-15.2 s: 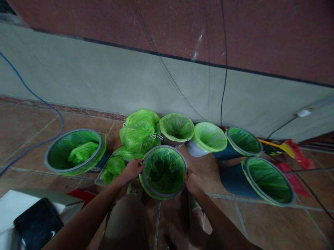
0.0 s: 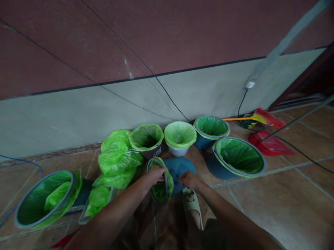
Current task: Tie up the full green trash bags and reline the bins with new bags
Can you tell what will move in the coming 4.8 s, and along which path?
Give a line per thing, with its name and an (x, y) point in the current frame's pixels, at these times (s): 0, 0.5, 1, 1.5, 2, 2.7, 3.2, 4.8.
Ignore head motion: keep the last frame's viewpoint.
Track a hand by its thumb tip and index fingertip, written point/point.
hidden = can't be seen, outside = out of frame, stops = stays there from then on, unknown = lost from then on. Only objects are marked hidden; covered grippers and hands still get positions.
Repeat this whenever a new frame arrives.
blue bin with green liner: (171, 178) (173, 179) (151, 185) (146, 199) (144, 203) (145, 180) (144, 182) (141, 199)
gray plastic bin rim ring: (159, 180) (162, 180) (146, 183) (139, 199) (138, 204) (139, 179) (140, 181) (139, 199)
left hand: (167, 171)/(167, 173) (171, 185)/(173, 188) (153, 204)/(153, 203) (156, 188)/(149, 193) (155, 182)/(156, 185) (152, 192)/(153, 190) (154, 184)/(152, 180) (153, 219)/(150, 216)
right hand: (178, 180)/(180, 182) (168, 167)/(169, 168) (166, 179)/(166, 178) (157, 187)/(158, 187) (154, 184)/(152, 185) (155, 178)/(156, 179) (156, 192)/(157, 190) (157, 184)/(158, 183)

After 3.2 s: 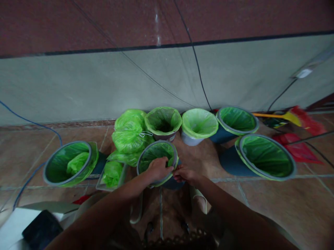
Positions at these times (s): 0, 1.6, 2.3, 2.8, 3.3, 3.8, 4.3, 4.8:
blue bin with green liner: (161, 165) (158, 180) (158, 188) (158, 189) (158, 197) (154, 180) (157, 172) (157, 176)
gray plastic bin rim ring: (157, 163) (156, 180) (155, 188) (155, 188) (157, 197) (149, 181) (152, 172) (152, 175)
left hand: (173, 169)/(169, 164) (169, 200)/(168, 197) (177, 180)/(177, 181) (178, 193)/(178, 193) (165, 159)/(166, 172) (166, 161)/(166, 167) (170, 172)/(169, 176) (170, 187)/(168, 179)
right hand: (173, 176)/(173, 174) (174, 169)/(174, 168) (172, 166)/(173, 170) unknown

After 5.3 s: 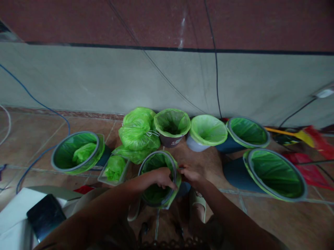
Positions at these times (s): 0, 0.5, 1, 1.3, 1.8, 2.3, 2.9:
blue bin with green liner: (163, 180) (162, 184) (162, 188) (162, 191) (163, 183) (166, 176) (166, 180)
gray plastic bin rim ring: (158, 178) (156, 182) (157, 186) (157, 190) (156, 182) (157, 175) (159, 178)
left hand: (176, 189)/(171, 185) (177, 184)/(176, 184) (177, 198)/(175, 194) (177, 206)/(174, 200) (167, 160)/(165, 166) (171, 168)/(172, 168) (175, 188)/(174, 184)
right hand: (176, 173)/(176, 169) (175, 168)/(174, 171) (176, 174)/(175, 173) (174, 172)/(174, 173) (171, 175)/(172, 173) (173, 182)/(174, 180) (176, 174)/(176, 172)

